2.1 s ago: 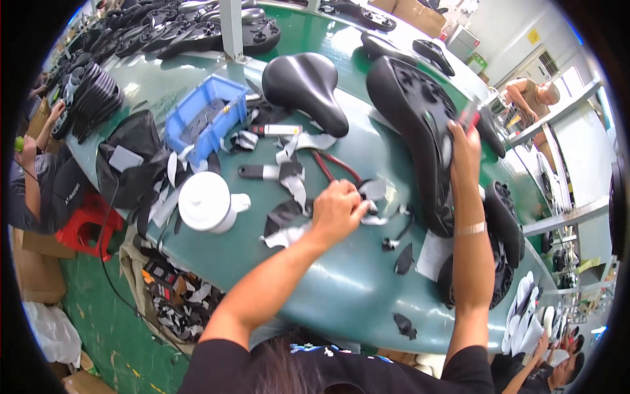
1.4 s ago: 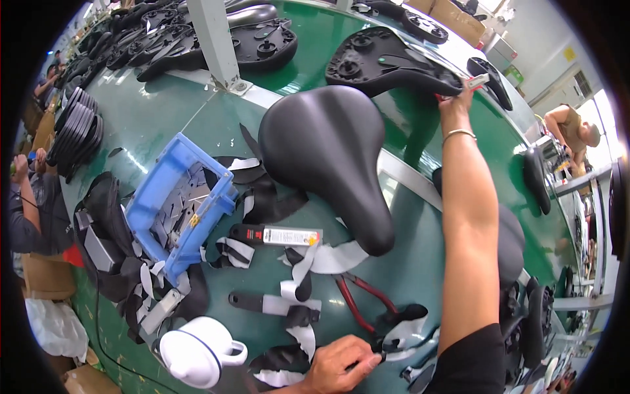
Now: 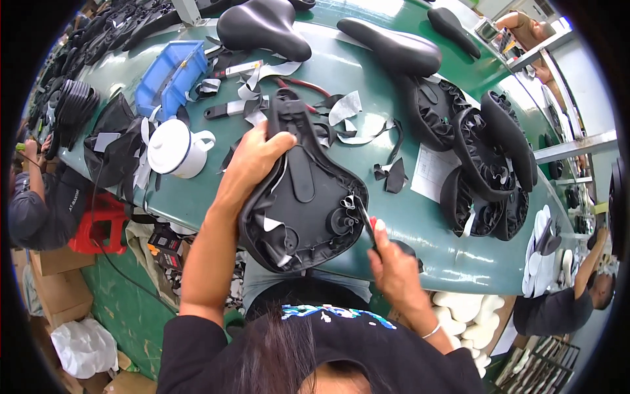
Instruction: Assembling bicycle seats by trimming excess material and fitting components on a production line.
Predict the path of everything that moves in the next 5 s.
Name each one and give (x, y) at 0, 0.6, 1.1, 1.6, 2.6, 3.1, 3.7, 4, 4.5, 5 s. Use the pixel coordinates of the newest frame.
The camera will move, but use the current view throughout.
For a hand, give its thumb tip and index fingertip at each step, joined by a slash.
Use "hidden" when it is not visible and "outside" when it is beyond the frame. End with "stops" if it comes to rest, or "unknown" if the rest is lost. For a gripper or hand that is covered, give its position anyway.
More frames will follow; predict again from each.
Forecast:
red utility knife: (371, 229) (417, 161) (380, 209) (390, 221) (409, 187) (390, 239) (393, 234) (401, 237) (383, 291) (524, 108)
black bicycle saddle: (300, 197) (300, 213) (304, 217) (316, 216) (316, 222) (318, 209) (322, 236) (323, 248) (335, 240) (318, 49)
black and white trim strip: hidden (376, 183) (348, 174) hidden hidden (332, 138) (235, 170) (363, 213) (235, 104) hidden
left hand: (296, 140)/(299, 137) (257, 179)/(235, 158) (354, 177)/(335, 189) (327, 150)/(311, 142) (357, 186)/(348, 177) (345, 157)/(337, 155) (194, 113)/(214, 155) (362, 221)/(349, 210) (223, 93)/(236, 99) (275, 49)/(285, 65)
right hand: (370, 258)/(379, 224) (392, 184)/(407, 156) (390, 233)/(388, 199) (393, 239)/(385, 209) (385, 215)/(399, 187) (394, 259)/(394, 228) (411, 255)/(397, 227) (409, 256)/(402, 226) (377, 304)/(393, 281) (489, 92)/(495, 90)

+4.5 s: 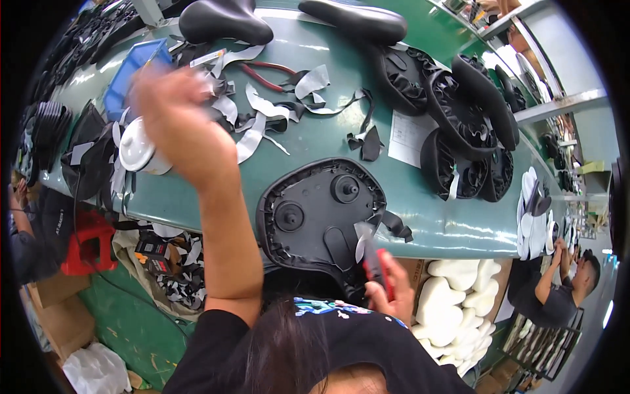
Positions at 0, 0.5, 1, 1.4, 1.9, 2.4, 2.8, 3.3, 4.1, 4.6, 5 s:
red utility knife: (376, 266) (499, 65) outside outside (356, 79) (376, 168) (365, 225) (408, 130) (363, 214) (371, 179) (381, 190)
black bicycle saddle: (320, 219) (285, 31) outside stops
black bicycle saddle: outside outside outside outside (265, 33) (292, 166) (294, 179) (287, 198) (294, 190) (293, 174) (305, 208)
black and white trim strip: hidden hidden hidden hidden hidden hidden hidden (365, 174) (285, 140) (294, 107) (189, 176)
left hand: (189, 77)/(203, 82) (241, 35)/(253, 50) (328, 96)/(323, 90) (327, 91)/(323, 87) (295, 49)/(270, 40) (284, 107)/(285, 110) (269, 126)/(267, 129) (231, 173)/(201, 162) (256, 100)/(273, 100) (274, 83)/(289, 95) (107, 123)/(142, 145)
right hand: (372, 280)/(385, 255) (462, 52)/(468, 51) outside outside (336, 103)/(342, 59) (385, 181)/(374, 149) (361, 242)/(372, 207) (377, 150)/(386, 125) (363, 230)/(370, 193) (387, 195)/(376, 164) (397, 211)/(378, 180)

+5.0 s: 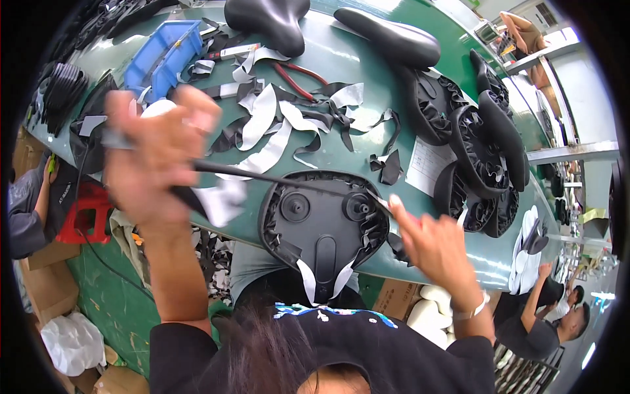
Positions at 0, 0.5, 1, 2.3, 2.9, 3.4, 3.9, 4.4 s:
red utility knife: (394, 213) (397, 245) (396, 216) (406, 257) (404, 266) (487, 51) (463, 46) (371, 201)
black bicycle saddle: (323, 225) (343, 239) (342, 232) (326, 180) (328, 208) outside outside outside
black bicycle saddle: (488, 79) (488, 79) (488, 79) (488, 79) (488, 79) (488, 79) (437, 6) (338, 130)
black and white trim strip: (202, 172) (397, 144) (253, 215) (255, 163) stops
left hand: (122, 104)/(159, 137) (394, 141)/(397, 150) (189, 238)/(210, 207) (341, 237)/(346, 230) (358, 171)/(348, 162) (306, 42)/(308, 52) (359, 97)/(352, 100) (324, 86)/(325, 86)
right hand: (406, 234)/(393, 203) (400, 265)/(403, 235) (380, 226)/(409, 198) (400, 269)/(412, 241) (407, 277)/(401, 247) (474, 45)/(478, 46) (457, 36)/(456, 40) (364, 216)/(366, 195)

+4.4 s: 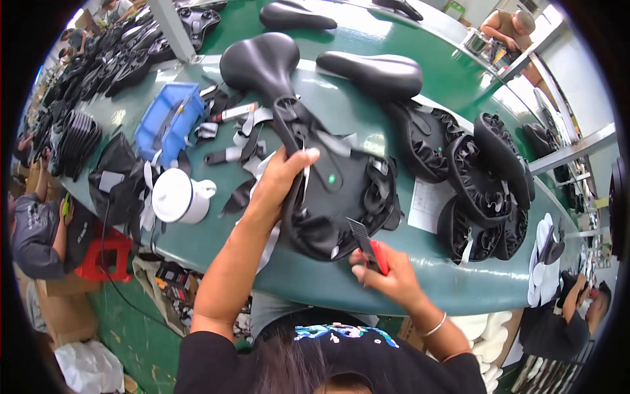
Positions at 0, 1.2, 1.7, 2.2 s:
red utility knife: (370, 250) (373, 217) (404, 255) (390, 277)
black bicycle saddle: (330, 192) (303, 262) (321, 273) (324, 273)
black and white trim strip: hidden (355, 242) (356, 238) (329, 236)
left hand: (313, 150)/(318, 144) (274, 237)/(262, 220) (357, 244)/(339, 245) (315, 219)/(323, 225)
right hand: (364, 265)/(366, 244) (366, 239)/(377, 205) (395, 272)/(407, 238) (391, 300)/(389, 271)

